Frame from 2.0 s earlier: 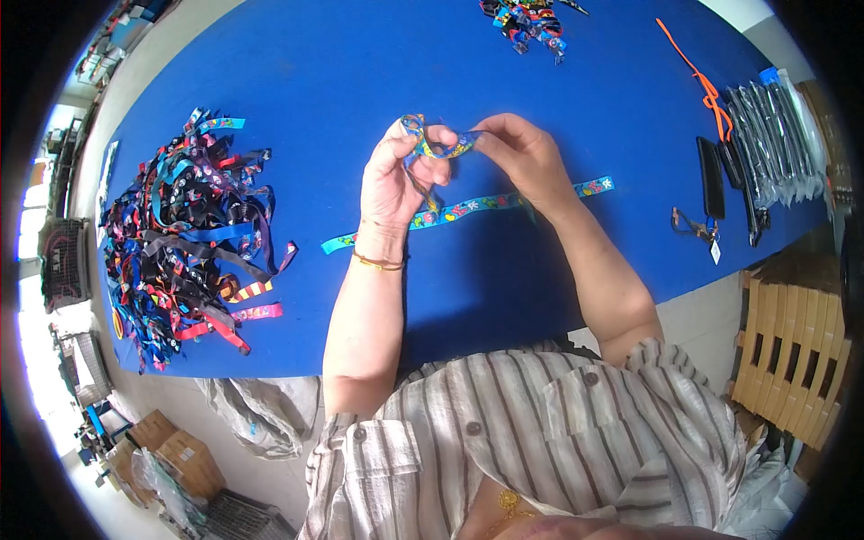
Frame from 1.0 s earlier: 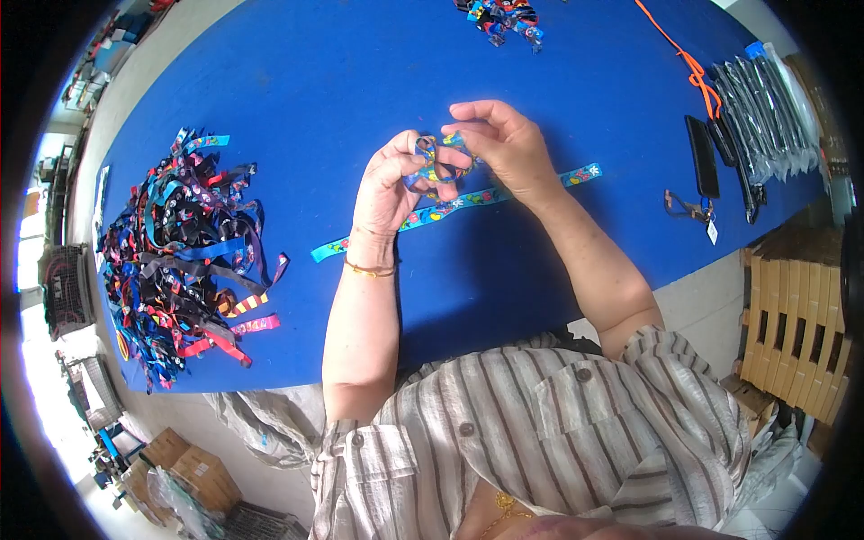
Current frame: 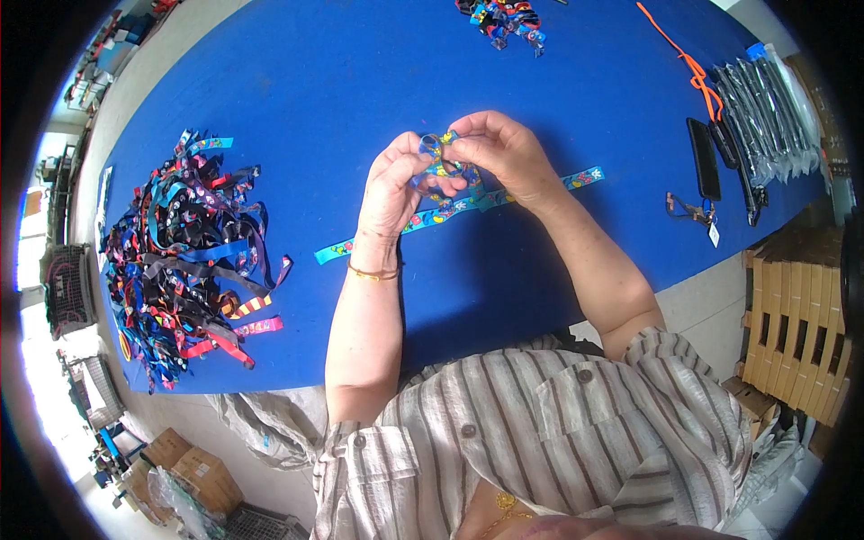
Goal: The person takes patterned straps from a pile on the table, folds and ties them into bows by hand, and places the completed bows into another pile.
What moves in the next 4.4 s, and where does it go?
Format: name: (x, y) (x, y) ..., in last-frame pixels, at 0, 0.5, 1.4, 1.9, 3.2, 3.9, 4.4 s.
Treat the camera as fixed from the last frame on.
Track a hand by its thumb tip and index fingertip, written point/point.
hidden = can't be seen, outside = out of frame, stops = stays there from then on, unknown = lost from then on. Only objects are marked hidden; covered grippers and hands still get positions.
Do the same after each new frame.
blue and yellow patterned strap: (440, 161) (441, 159) (432, 146) (427, 147) (447, 150) (451, 151) (443, 148)
left hand: (424, 156)/(428, 156) (419, 147)/(423, 149) (404, 134)/(414, 129) (400, 134)/(413, 130) (445, 152)/(440, 146) (440, 144)/(443, 148) (433, 141)/(435, 145)
right hand: (458, 143)/(453, 134) (472, 127)/(465, 124) (485, 113)/(478, 118) (470, 127)/(471, 127) (457, 146)/(468, 130) (462, 136)/(462, 143) (455, 152)/(457, 145)

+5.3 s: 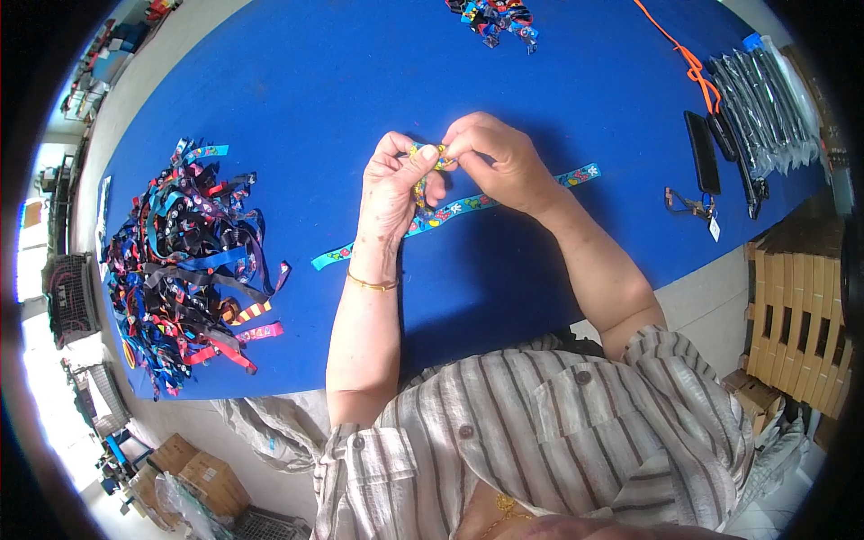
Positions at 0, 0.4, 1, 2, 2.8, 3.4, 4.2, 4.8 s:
blue and yellow patterned strap: (437, 158) (435, 158) (445, 151) (465, 169) (472, 167) (465, 145) (445, 134) (438, 159)
left hand: (430, 147)/(417, 151) (439, 158)/(416, 159) (443, 160)/(426, 159) (444, 167)/(441, 169) (452, 171)/(456, 169) (454, 168)/(453, 172) (424, 158)/(434, 148) (443, 163)/(439, 150)
right hand: (458, 151)/(458, 152) (456, 151)/(455, 142) (458, 149)/(453, 132) (456, 135)/(452, 149) (471, 143)/(465, 148) (482, 120)/(482, 127) (470, 122)/(476, 121) (451, 145)/(457, 147)

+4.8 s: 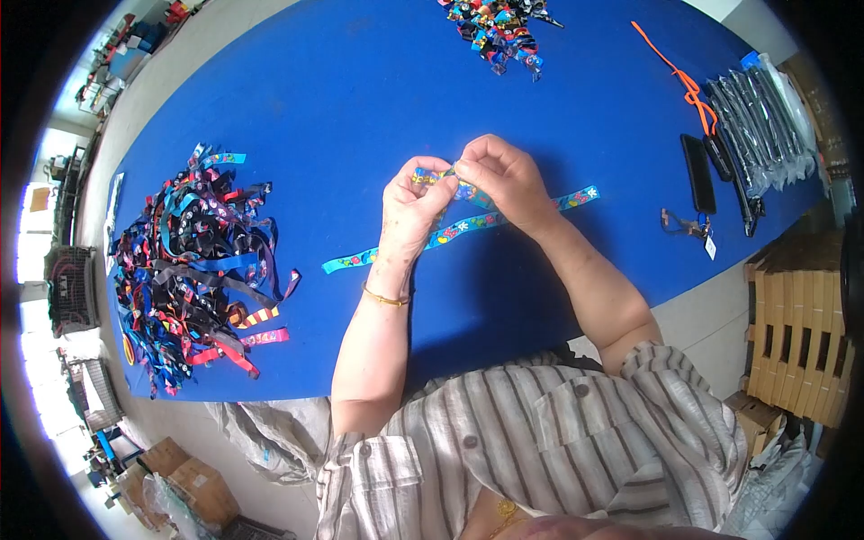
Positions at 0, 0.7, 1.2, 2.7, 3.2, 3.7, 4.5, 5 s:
blue and yellow patterned strap: (447, 178) (449, 176) (448, 174) (453, 166) (454, 166) (454, 167) (478, 195) (457, 178)
left hand: (452, 182)/(448, 169) (448, 174)/(447, 167) (446, 172)/(447, 168) (436, 164)/(435, 162) (434, 164)/(433, 165) (442, 166)/(450, 158) (487, 197)/(490, 195) (454, 171)/(455, 167)
right hand: (459, 165)/(465, 167) (467, 169)/(465, 168) (471, 161)/(470, 151) (464, 154)/(464, 155) (474, 145)/(471, 151) (466, 152)/(464, 156) (463, 166)/(459, 172) (468, 165)/(466, 159)

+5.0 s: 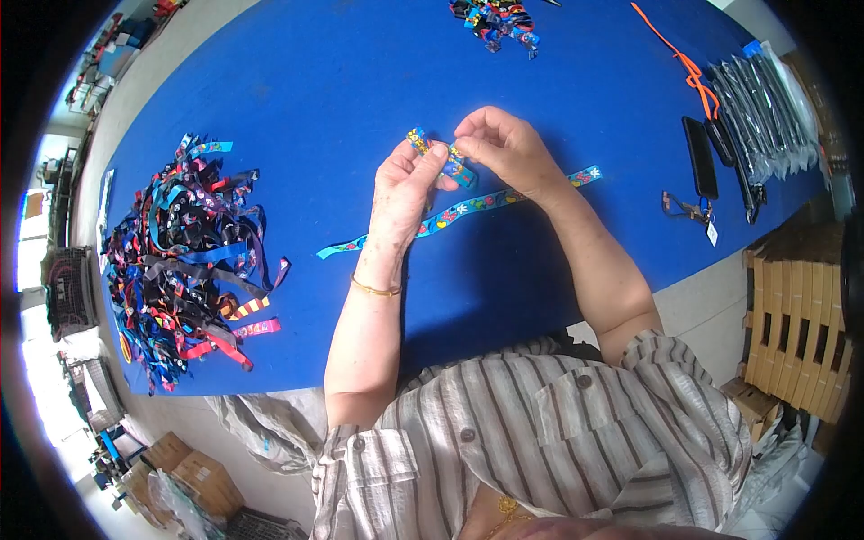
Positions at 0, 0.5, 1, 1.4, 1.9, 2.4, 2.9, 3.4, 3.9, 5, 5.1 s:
left hand: (446, 150)/(447, 146) (456, 158)/(453, 157) (421, 140)/(409, 132) (452, 151)/(451, 137) (446, 150)/(456, 145) (463, 167)/(462, 169) (467, 170)/(463, 176) (437, 147)/(438, 153) (426, 144)/(447, 149) (437, 156)/(446, 150) (434, 160)/(439, 152)
right hand: (461, 144)/(459, 138) (466, 130)/(470, 113) (467, 130)/(467, 118) (466, 127)/(460, 120) (463, 131)/(461, 123) (457, 147)/(459, 148) (459, 144)/(460, 148) (466, 139)/(457, 118) (477, 127)/(461, 112) (470, 138)/(456, 123) (471, 132)/(459, 120)

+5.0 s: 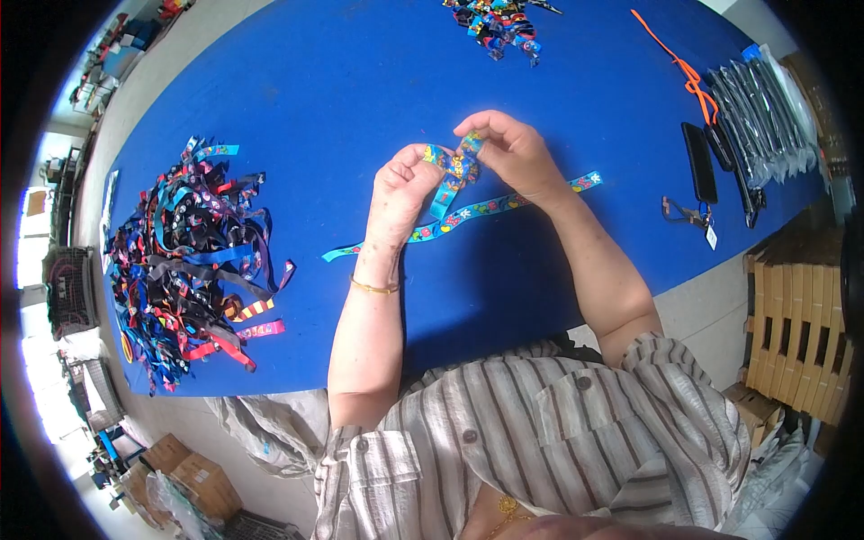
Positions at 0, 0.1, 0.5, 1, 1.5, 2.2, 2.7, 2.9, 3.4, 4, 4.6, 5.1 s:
blue and yellow patterned strap: (455, 163) (455, 163) (449, 158) (444, 159) (438, 160) (441, 157) (435, 157) (444, 159) (464, 144) (482, 143) (577, 72) (545, 11)
left hand: (441, 162)/(450, 156) (438, 166)/(444, 157) (435, 150)/(443, 158) (421, 147)/(443, 176) (410, 152)/(436, 177) (432, 163)/(446, 175) (441, 166)/(435, 178) (451, 169)/(446, 178) (448, 175)/(448, 171) (440, 168)/(444, 172) (484, 162)/(481, 167) (479, 156)/(477, 159)
right hand: (474, 144)/(460, 129) (474, 139)/(463, 127) (471, 141)/(462, 139) (471, 147)/(459, 146) (470, 138)/(452, 148) (468, 139)/(456, 156) (461, 145)/(461, 148) (458, 160)/(457, 156) (477, 142)/(474, 141) (497, 138)/(502, 134) (593, 69)/(596, 68) (560, 10)/(562, 8)

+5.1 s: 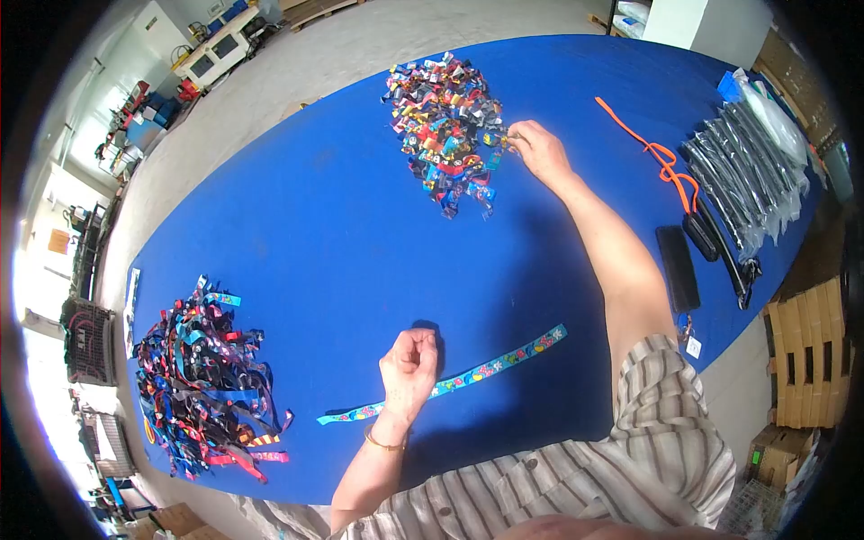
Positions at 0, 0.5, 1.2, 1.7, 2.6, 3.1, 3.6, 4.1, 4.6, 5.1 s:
blue and yellow patterned strap: (499, 140) (484, 124) (486, 118) (487, 118) (497, 130) stops
right hand: (512, 139)/(514, 135) (490, 125)/(491, 120) (486, 125)/(496, 111) (485, 126)/(496, 110) (549, 179)/(555, 172) (534, 221)/(538, 202) stops

